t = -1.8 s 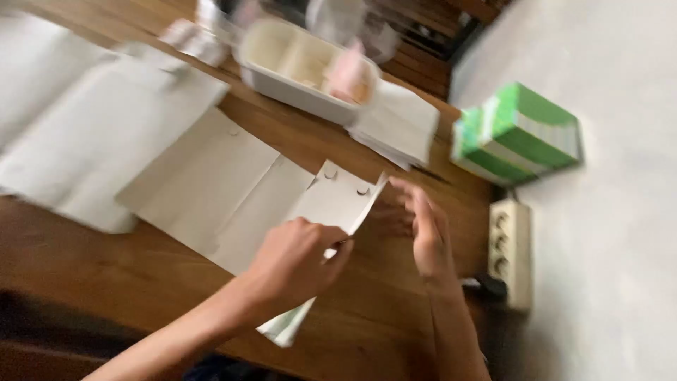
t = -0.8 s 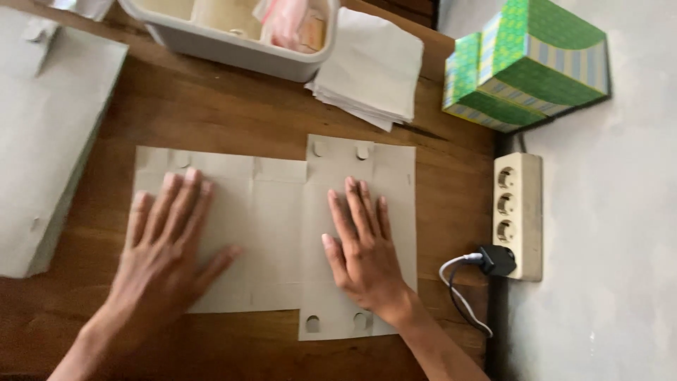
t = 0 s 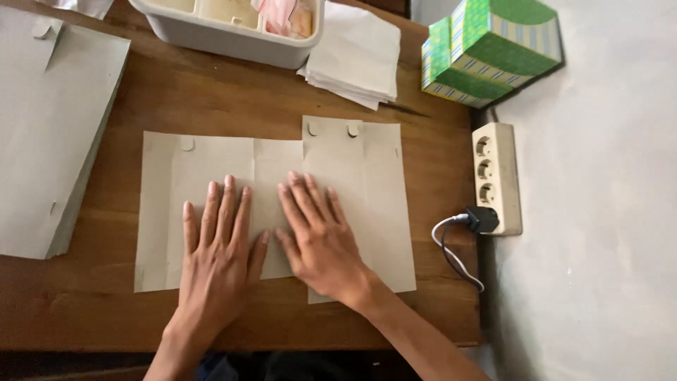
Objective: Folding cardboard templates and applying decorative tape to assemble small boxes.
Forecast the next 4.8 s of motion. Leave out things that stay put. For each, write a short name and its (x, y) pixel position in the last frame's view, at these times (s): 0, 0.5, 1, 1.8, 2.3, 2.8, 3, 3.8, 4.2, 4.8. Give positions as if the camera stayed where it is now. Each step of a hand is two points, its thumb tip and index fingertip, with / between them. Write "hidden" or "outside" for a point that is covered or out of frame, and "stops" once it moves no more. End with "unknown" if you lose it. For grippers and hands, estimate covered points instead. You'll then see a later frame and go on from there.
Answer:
green-printed cardboard box template: (279, 210) (282, 209) (282, 208) (281, 209) (284, 211) (294, 250) (294, 258) (298, 225) (282, 220) (284, 213)
left hand: (268, 238)/(248, 190) (268, 253)/(251, 193) (170, 236)/(159, 203) (238, 213)/(220, 162) (241, 213)/(222, 165) (261, 294)/(215, 244) (279, 343)/(236, 293) (361, 366)/(354, 322) (371, 335)/(375, 291) (356, 228)/(356, 180)
right hand: (275, 229)/(279, 184) (368, 214)/(382, 172) (373, 211)/(385, 172) (377, 210)/(382, 174) (316, 231)/(312, 198) (341, 228)/(349, 192) (321, 211)/(324, 174) (244, 228)/(226, 197) (231, 254)/(205, 225) (408, 175)/(407, 153)

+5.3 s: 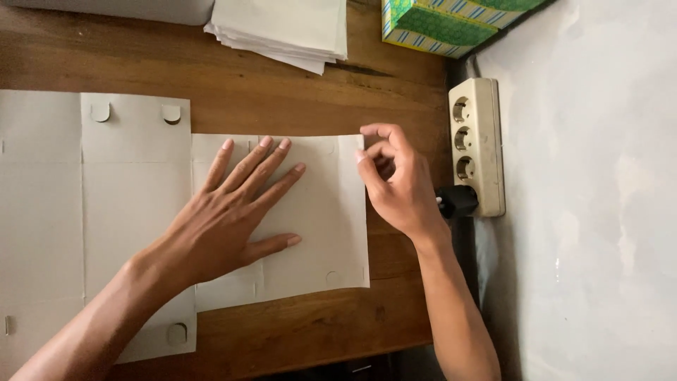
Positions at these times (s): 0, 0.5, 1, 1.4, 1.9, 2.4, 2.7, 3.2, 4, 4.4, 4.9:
green-printed cardboard box template: (203, 222) (205, 221) (203, 215) (197, 223) (180, 234) (178, 231) stops
left hand: (298, 238)/(302, 165) (311, 269)/(333, 206) (307, 270)/(330, 200) (310, 277)/(321, 187) (301, 289)/(305, 202) (310, 260)/(313, 188) (311, 261)/(312, 189) (308, 260)/(310, 188) (308, 258)/(310, 187) (308, 257)/(308, 184) (311, 258)/(309, 172)
right hand: (359, 155)/(361, 137) (368, 184)/(370, 139) (367, 173)/(363, 131) (327, 199)/(334, 146) (308, 216)/(323, 150) (322, 168)/(324, 132) (322, 170)/(330, 122) (315, 194)/(329, 126) (316, 275)/(323, 139) (311, 276)/(323, 139) (315, 226)/(324, 138)

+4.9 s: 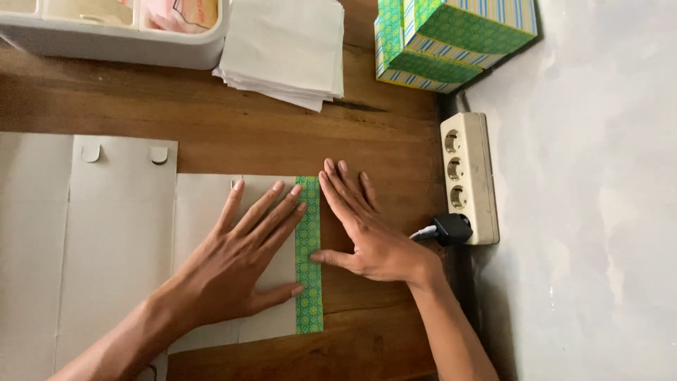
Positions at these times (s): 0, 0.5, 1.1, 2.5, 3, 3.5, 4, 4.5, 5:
left hand: (306, 288)/(305, 206) (306, 290)/(303, 203) (307, 292)/(305, 206) (305, 293)/(303, 206) (305, 292)/(304, 206) (307, 292)/(303, 206) (306, 292)/(302, 207) (305, 294)/(297, 203) (306, 294)/(290, 195)
right hand: (311, 257)/(319, 173) (315, 200)/(318, 159) (314, 231)/(320, 167) (312, 223)/(320, 164) (311, 208)/(319, 164) (309, 286)/(322, 170) (311, 296)/(320, 177) (311, 229)/(323, 167) (307, 220)/(328, 155)

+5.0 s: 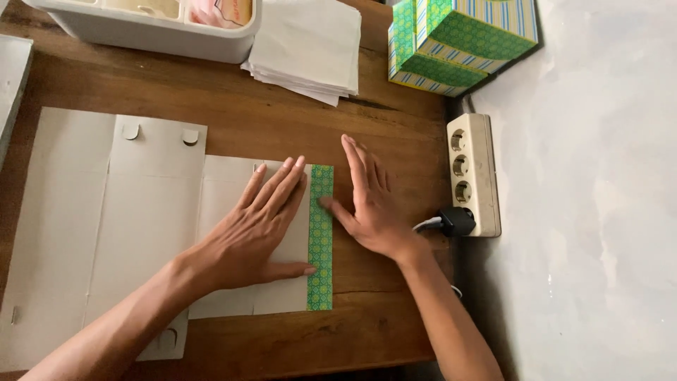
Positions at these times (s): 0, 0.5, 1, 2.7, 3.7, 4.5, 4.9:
green-printed cardboard box template: (205, 235) (198, 240) (196, 235) (213, 213) (224, 215) (216, 220) (218, 219)
left hand: (318, 270)/(309, 174) (244, 201)/(241, 112) outside/(31, 286) (30, 44)/outside (332, 270)/(335, 180) (328, 275)/(334, 194) (326, 282)/(329, 189)
right hand: (321, 201)/(344, 141) (344, 244)/(307, 234) (358, 223)/(350, 222) (367, 212)/(379, 223) (348, 199)/(347, 185) (347, 271)/(357, 224) (324, 303)/(333, 254)

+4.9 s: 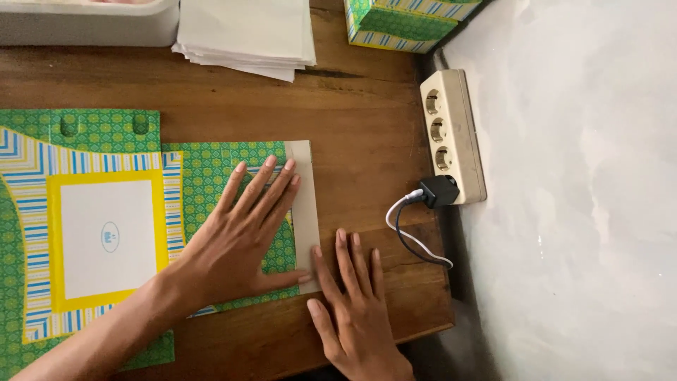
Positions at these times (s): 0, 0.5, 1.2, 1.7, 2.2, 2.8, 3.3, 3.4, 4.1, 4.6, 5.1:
right hand: (311, 301)/(314, 248) (300, 238)/(307, 186) (307, 283)/(314, 229) (319, 278)/(310, 234) (310, 208)/(304, 167) (314, 289)/(312, 240) (317, 262)/(307, 219) (315, 248)/(305, 206) (303, 212)/(303, 165) (319, 291)/(312, 245) (318, 260)/(309, 217)

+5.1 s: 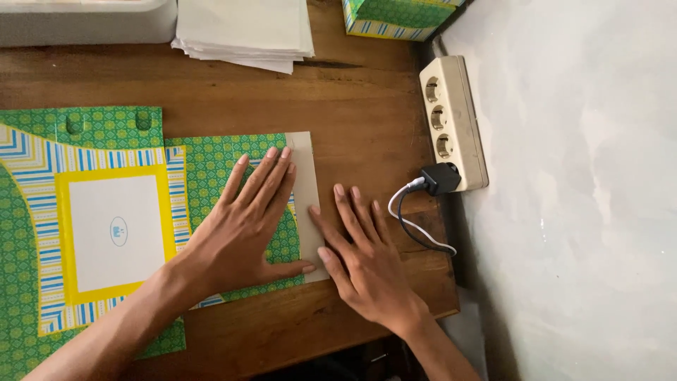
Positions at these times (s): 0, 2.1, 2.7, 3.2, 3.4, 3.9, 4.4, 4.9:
green-printed cardboard box template: (182, 223) (126, 313) (186, 189) (259, 192) (253, 197) (263, 186) (265, 185) (237, 177)
right hand: (322, 249)/(311, 207) (367, 335)/(355, 296) (251, 330)/(257, 320) (270, 328)/(290, 295) (280, 326)/(279, 321) (334, 303)/(356, 324) (332, 303)/(356, 325) (324, 297)/(337, 313)

